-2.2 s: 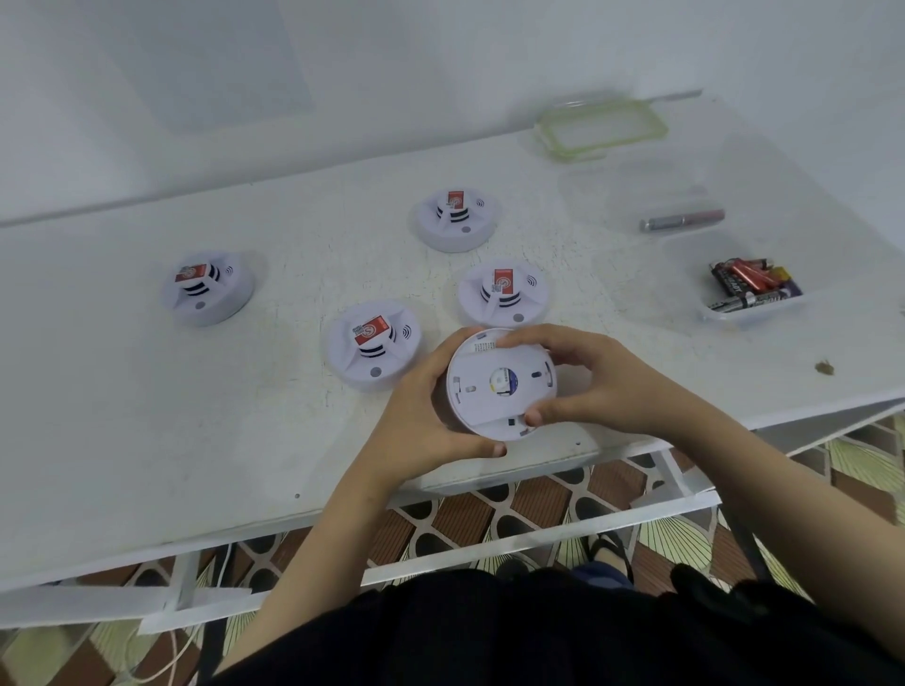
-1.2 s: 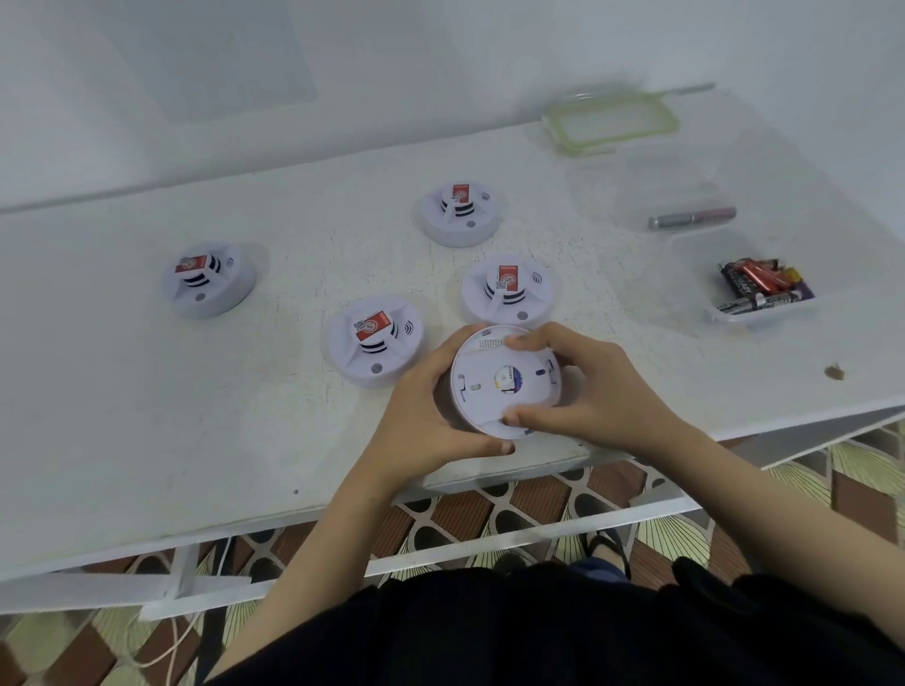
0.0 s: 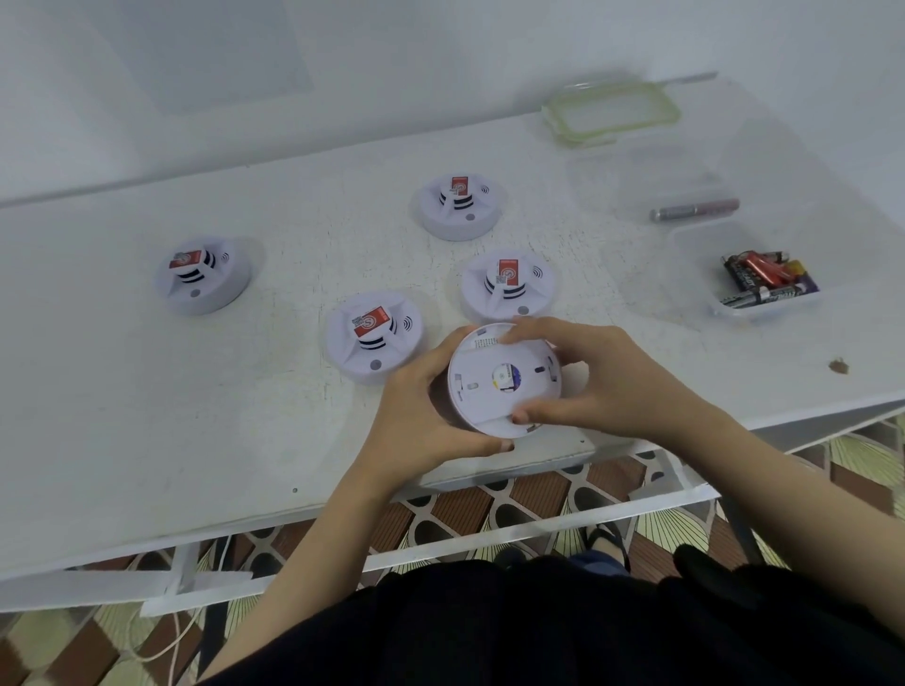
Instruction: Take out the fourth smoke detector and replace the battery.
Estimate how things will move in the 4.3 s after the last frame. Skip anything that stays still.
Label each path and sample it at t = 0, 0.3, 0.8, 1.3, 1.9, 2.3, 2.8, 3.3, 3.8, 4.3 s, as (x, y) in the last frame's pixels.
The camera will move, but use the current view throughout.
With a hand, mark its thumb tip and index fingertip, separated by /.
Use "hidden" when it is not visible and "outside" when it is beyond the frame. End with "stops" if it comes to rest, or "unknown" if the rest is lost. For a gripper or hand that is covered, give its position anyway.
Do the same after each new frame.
left hand: (510, 441)/(491, 333) (510, 438)/(487, 338) (509, 433)/(486, 331) (505, 439)/(487, 336) (506, 440)/(488, 337) (506, 440)/(489, 336) (506, 439)/(484, 334) (510, 438)/(484, 330) (510, 443)/(489, 330) (506, 412)/(496, 326)
right hand: (512, 415)/(500, 338) (503, 414)/(506, 343) (512, 416)/(485, 334) (521, 416)/(471, 342) (525, 404)/(494, 342) (518, 403)/(504, 343) (513, 412)/(496, 347) (516, 420)/(502, 346) (519, 411)/(499, 336) (534, 400)/(509, 338)

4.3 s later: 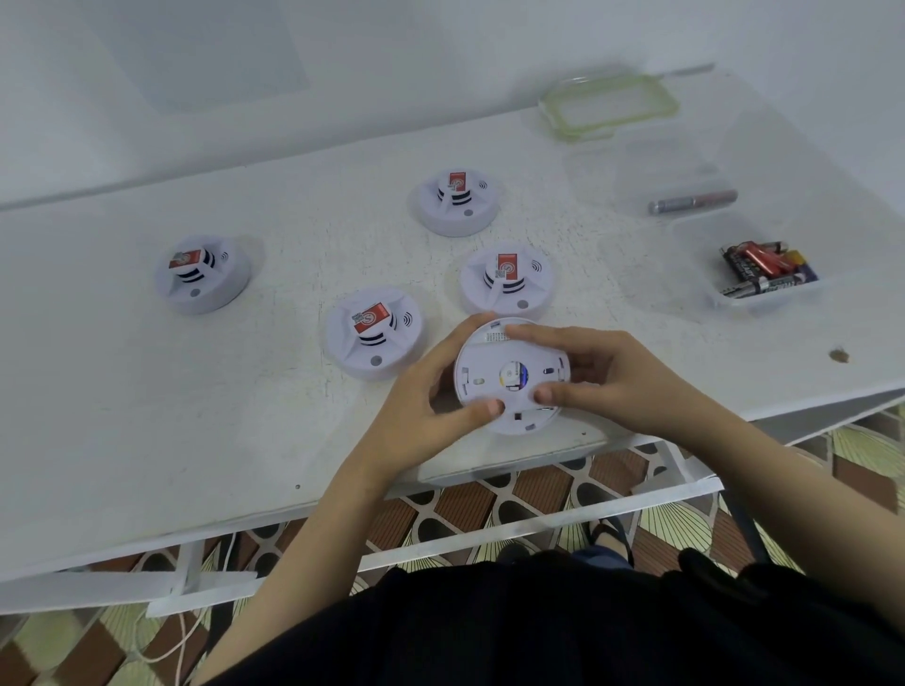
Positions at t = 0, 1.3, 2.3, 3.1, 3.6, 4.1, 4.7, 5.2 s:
white round smoke detector: (512, 375) (508, 372) (511, 373) (507, 368) (504, 351) (492, 355) stops
white detector mounting plate: (512, 376) (507, 374) (511, 373) (511, 368) (532, 346) hidden hidden hidden
left hand: (506, 405)/(496, 319) (504, 437)/(492, 321) (508, 435)/(490, 328) (512, 429)/(489, 326) (522, 420)/(447, 291) (503, 401)/(456, 305) (500, 419)/(459, 314) (504, 414)/(459, 304)
right hand: (534, 393)/(509, 331) (486, 407)/(474, 333) (496, 411)/(500, 338) (487, 389)/(503, 327) (509, 366)/(507, 307) (512, 375)/(508, 292) (506, 399)/(501, 303) (503, 398)/(500, 304)

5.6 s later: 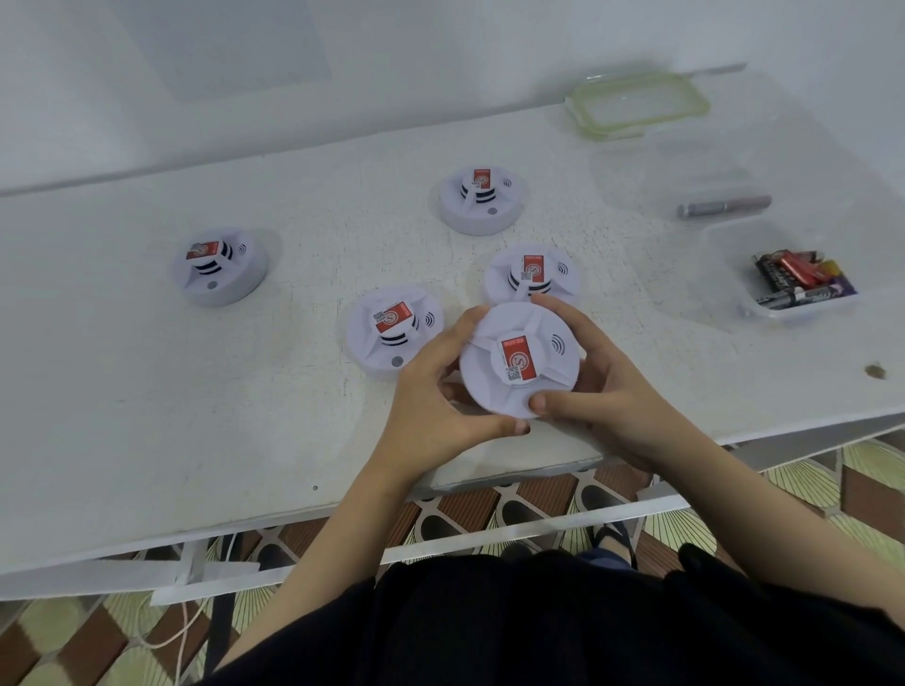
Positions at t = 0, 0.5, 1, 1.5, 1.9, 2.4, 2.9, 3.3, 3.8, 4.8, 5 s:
white round smoke detector: (519, 361) (517, 358) (514, 359) (514, 360) (515, 359) (518, 361) (517, 365) (522, 366) (523, 364) (520, 367) (472, 330)
left hand: (528, 421)/(486, 309) (524, 418)/(482, 306) (522, 412)/(481, 304) (520, 412)/(483, 304) (520, 408)/(485, 306) (536, 424)/(487, 305) (543, 416)/(479, 312) (546, 414)/(481, 309) (546, 414)/(478, 312) (546, 420)/(479, 332) (507, 387)/(429, 291)
right hand: (533, 407)/(526, 308) (536, 374)/(529, 301) (535, 384)/(532, 307) (545, 388)/(530, 310) (550, 389)/(531, 311) (555, 393)/(532, 312) (557, 394)/(531, 314) (557, 390)/(529, 314) (557, 387)/(530, 310) (535, 393)/(525, 310) (513, 366)/(481, 262)

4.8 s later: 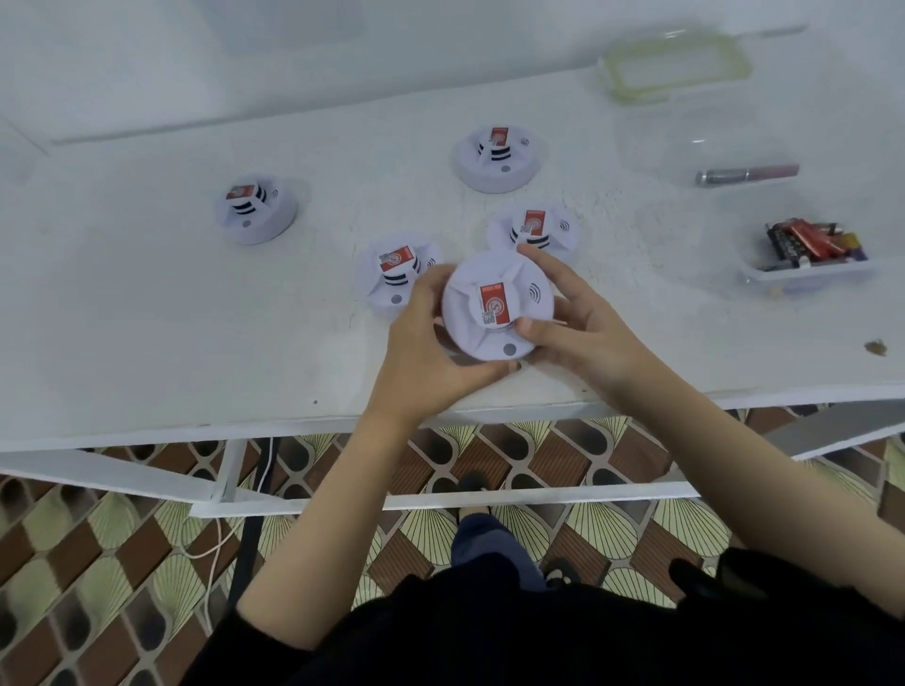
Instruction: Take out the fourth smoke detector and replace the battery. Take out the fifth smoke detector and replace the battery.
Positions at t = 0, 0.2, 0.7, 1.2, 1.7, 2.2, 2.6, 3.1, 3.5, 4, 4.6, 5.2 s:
white round smoke detector: (498, 304) (454, 265) (372, 167) stops
white round smoke detector: (254, 208) (254, 208) (254, 208) (254, 208) (254, 211) (248, 144) (292, 165) (341, 175) (360, 199) (407, 204) (421, 208) (526, 217)
white detector mounting plate: hidden hidden hidden hidden hidden (243, 151) (300, 170) (357, 181) (373, 203) (413, 206) (515, 281) (549, 352)
blue and yellow battery: hidden hidden hidden hidden hidden hidden hidden hidden hidden hidden (445, 184) (564, 191)
blue and yellow battery: hidden hidden hidden hidden hidden hidden hidden hidden hidden hidden (429, 188) (546, 195)
left hand: (520, 357)/(467, 271) (479, 316)/(418, 225) (379, 202)/(347, 141) (347, 202)/(301, 136) (235, 249)/(194, 233) (256, 181)/(174, 121) (296, 206)/(226, 98) (345, 221)/(300, 117) (351, 239)/(321, 133) (393, 258)/(370, 151) (439, 253)/(397, 153) (546, 264)/(497, 156)
right hand: (509, 328)/(512, 254) (482, 293)/(468, 201) (389, 185)/(389, 147) (360, 169)/(353, 119) (247, 232)/(236, 172) (228, 147)/(221, 75) (271, 146)/(266, 69) (310, 186)/(302, 110) (338, 211)/(312, 143) (391, 217)/(346, 131) (503, 284)/(485, 229) (597, 201)/(593, 119)

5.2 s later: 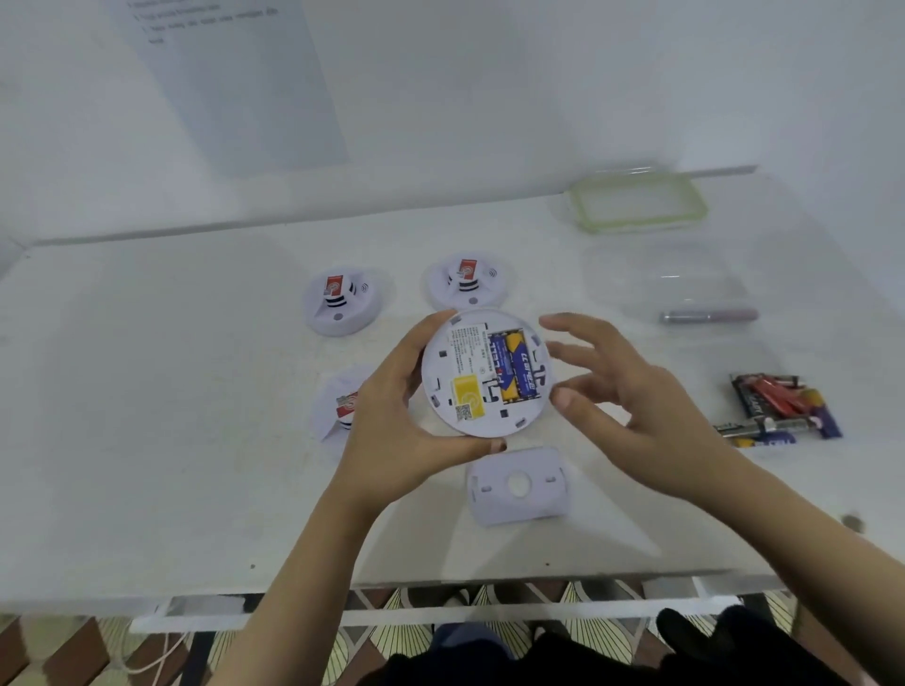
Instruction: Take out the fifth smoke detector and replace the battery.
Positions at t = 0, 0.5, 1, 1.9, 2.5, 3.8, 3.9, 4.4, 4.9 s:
white round smoke detector: (486, 373) (590, 379) (645, 387) (674, 366) (696, 350) (715, 356) (715, 353) (736, 356) (742, 377)
blue and yellow battery: (520, 364) (621, 372) (677, 379) (696, 363) (731, 347) (791, 334) (818, 341) hidden hidden
blue and yellow battery: (502, 366) (596, 374) (645, 383) (671, 363) (694, 349) (714, 355) (712, 352) (731, 354) (743, 376)
left hand: (503, 441)/(454, 323) (603, 440)/(544, 317) (652, 452)/(602, 326) (681, 428)/(633, 301) (696, 415)/(654, 288) (719, 422)/(679, 296) (724, 423)/(680, 296) (733, 426)/(701, 297) (730, 445)/(713, 313)
right hand: (549, 394)/(540, 320) (648, 383)/(621, 333) (673, 392)/(683, 358) (706, 386)/(697, 319) (742, 372)/(737, 299) (804, 335)/(857, 304) (826, 334)/(867, 309) (782, 380)/(789, 277) (766, 409)/(746, 311)

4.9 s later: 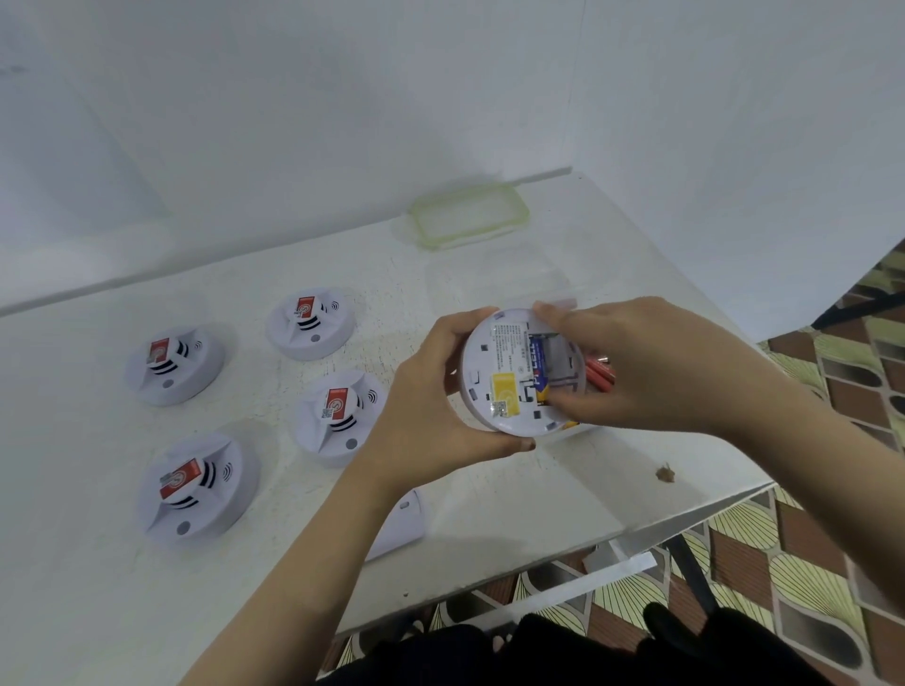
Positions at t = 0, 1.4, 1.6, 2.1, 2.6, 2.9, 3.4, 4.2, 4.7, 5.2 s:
white round smoke detector: (522, 372) (485, 322) (469, 298) (458, 276) (454, 285) (451, 285) (458, 295) (478, 278) (469, 278) (476, 283)
blue and yellow battery: (539, 368) (546, 414) stops
red battery: hidden hidden hidden hidden hidden (556, 296) (549, 283) (504, 232) (514, 258) (512, 223)
left hand: (530, 437)/(494, 317) (516, 382)/(450, 282) (502, 352)/(442, 248) (489, 324)/(445, 241) (488, 330)/(441, 254) (481, 325)/(437, 254) (488, 337)/(446, 261) (504, 328)/(461, 233) (492, 329)/(455, 235) (506, 333)/(463, 235)
right hand: (544, 398)/(519, 311) (553, 317)/(515, 290) (540, 270)/(502, 264) (518, 262)/(536, 296) (550, 285)/(545, 306) (571, 295)/(545, 308) (550, 291)/(541, 289) (509, 227)/(490, 207) (526, 275)/(499, 268) (503, 256)/(512, 220)

